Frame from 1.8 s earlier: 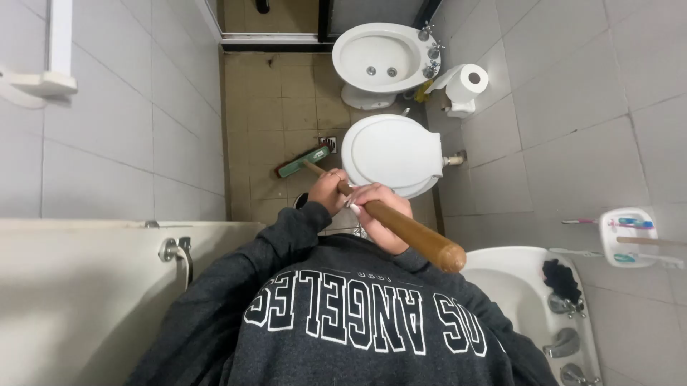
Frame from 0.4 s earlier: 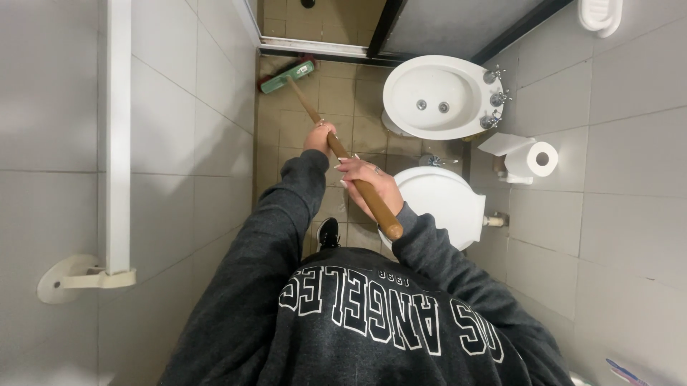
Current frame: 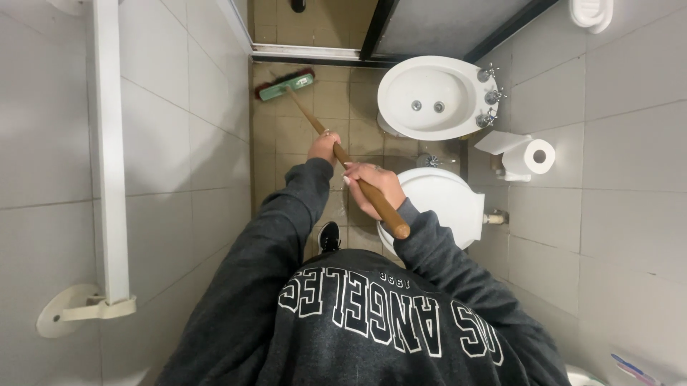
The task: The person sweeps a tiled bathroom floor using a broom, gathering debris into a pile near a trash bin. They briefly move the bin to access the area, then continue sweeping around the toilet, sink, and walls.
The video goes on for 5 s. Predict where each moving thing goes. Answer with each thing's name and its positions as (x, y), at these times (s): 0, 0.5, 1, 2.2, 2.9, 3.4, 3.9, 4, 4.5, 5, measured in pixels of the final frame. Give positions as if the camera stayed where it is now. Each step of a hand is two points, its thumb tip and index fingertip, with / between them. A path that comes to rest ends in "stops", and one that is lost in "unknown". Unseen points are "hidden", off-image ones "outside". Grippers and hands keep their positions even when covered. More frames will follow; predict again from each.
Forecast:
green broom with wooden handle: (341, 154) (367, 168) (356, 163) (407, 253) (401, 297) (415, 358) (417, 347) (420, 354) (423, 366) (411, 342)
left hand: (331, 149)/(338, 144) (375, 156)/(362, 163) (365, 154)/(350, 157) (407, 246)/(402, 242) (400, 275)/(395, 272) (409, 316)/(407, 313) (403, 310)/(405, 306) (401, 318)/(406, 311) (412, 320)/(408, 320) (401, 303)/(398, 303)
right hand: (348, 180)/(349, 184) (383, 192)/(395, 216) (364, 197)/(377, 213) (463, 313)/(466, 335) outside outside outside outside outside outside

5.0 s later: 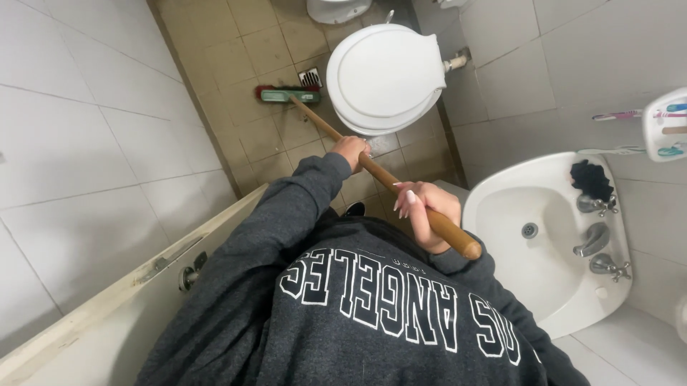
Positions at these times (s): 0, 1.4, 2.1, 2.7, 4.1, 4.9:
green broom with wooden handle: (369, 164) (374, 190) (367, 186) (364, 183) (354, 188) (398, 237)
left hand: (368, 157)/(365, 158) (372, 189)/(371, 184) (365, 176)/(362, 175) (364, 170)/(360, 170) (350, 175)/(350, 174) (390, 219)/(388, 214)
right hand: (410, 191)/(411, 220) (418, 222)/(417, 256) (397, 224)/(400, 250) (393, 239)/(407, 259) (386, 246)/(392, 261) (457, 321)/(467, 334)

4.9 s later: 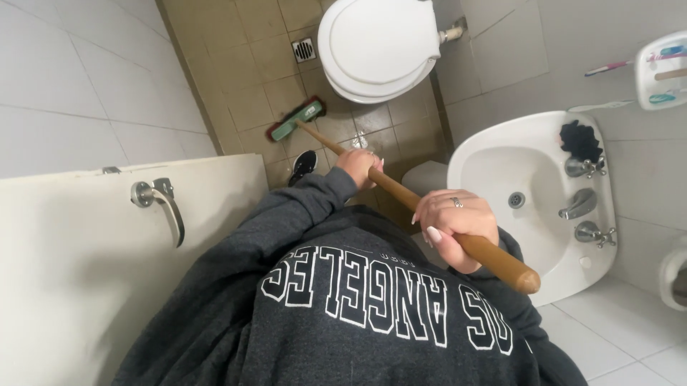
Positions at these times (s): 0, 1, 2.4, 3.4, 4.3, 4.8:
green broom with wooden handle: (380, 179) (376, 232) (431, 349) (429, 364) (388, 363) outside
left hand: (376, 177)/(374, 172) (378, 218)/(366, 219) (412, 301)/(408, 300) (418, 319)/(408, 316) (377, 315)/(370, 313) (404, 368)/(398, 366)
right hand: (429, 227)/(440, 250) (418, 324)/(431, 353) outside outside outside outside

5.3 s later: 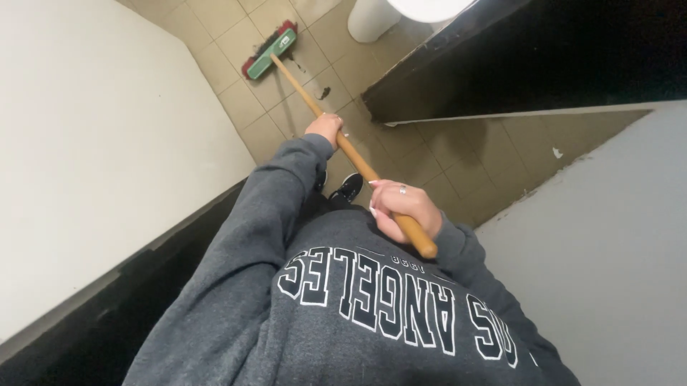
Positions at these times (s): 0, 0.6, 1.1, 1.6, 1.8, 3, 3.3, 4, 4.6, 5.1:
green broom with wooden handle: (347, 146) (382, 198) (349, 165) (371, 236) (369, 236) (439, 287) (410, 257) (462, 322) (438, 293) (487, 340)
left hand: (342, 132)/(337, 133) (386, 189)/(375, 189) (346, 147)/(347, 146) (374, 226)/(366, 220) (375, 217)/(361, 217) (413, 264)/(416, 259) (385, 237)/(386, 232) (428, 294)/(433, 291) (404, 265)/(404, 258) (454, 305)/(453, 299)
right hand: (373, 208)/(385, 220) (424, 288)/(445, 312) (346, 242)/(357, 258) (383, 340)/(395, 366) (393, 362)/(402, 379) outside (465, 364)/(467, 380) outside outside outside

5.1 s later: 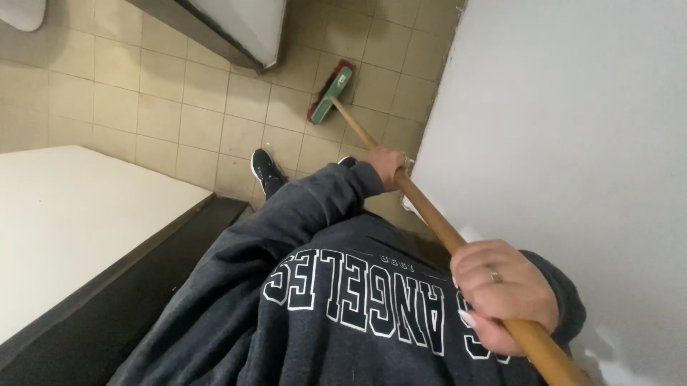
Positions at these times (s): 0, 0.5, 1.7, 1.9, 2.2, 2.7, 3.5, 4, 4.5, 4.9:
green broom with wooden handle: (407, 184) (374, 178) (360, 187) (360, 187) (361, 183) (358, 181) (344, 185) (332, 188) (283, 163) (289, 149)
left hand: (404, 176)/(401, 171) (366, 173)/(365, 165) (356, 183)/(351, 174) (356, 184)/(353, 176) (359, 180)/(354, 173) (355, 177)/(353, 173) (346, 178)/(341, 175) (339, 181)/(331, 181) (303, 158)/(299, 161) (302, 154)/(298, 151)
right hand: (462, 310)/(484, 320) (439, 258)/(458, 270) (413, 268)/(435, 275) (411, 270)/(437, 277) (411, 267)/(438, 268) (411, 276)/(437, 269) (421, 264)/(445, 265) (402, 275)/(431, 271) (304, 218)/(336, 214) (312, 170)/(334, 169)

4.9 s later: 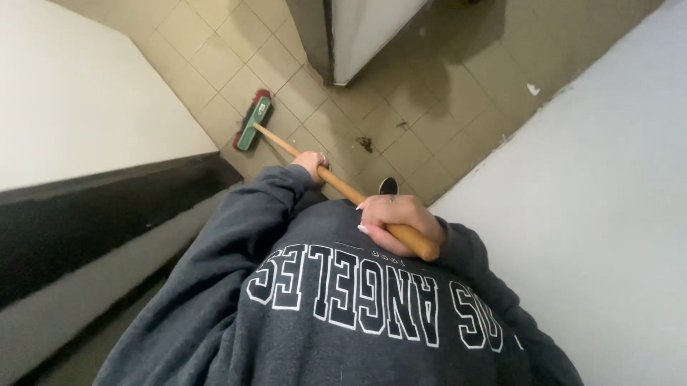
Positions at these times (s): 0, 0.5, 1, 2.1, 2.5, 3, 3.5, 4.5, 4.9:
green broom with wooden handle: (330, 177) (455, 192) (369, 210) (306, 287) (300, 280) (339, 281) (334, 256) (324, 260) (377, 225)
left hand: (325, 176)/(324, 172) (433, 188)/(433, 178) (362, 193)/(360, 185) (323, 256)/(320, 248) (314, 247)/(307, 243) (364, 233)/(363, 230) (342, 221)/(346, 218) (327, 231)/(319, 226) (377, 186)/(371, 182)
right hand: (365, 228)/(380, 236) (558, 271)/(589, 282) (441, 279)/(465, 278) outside/(348, 376) (312, 374)/(329, 365) outside (367, 357)/(382, 370) (354, 343)/(368, 323) (431, 320)/(453, 300)

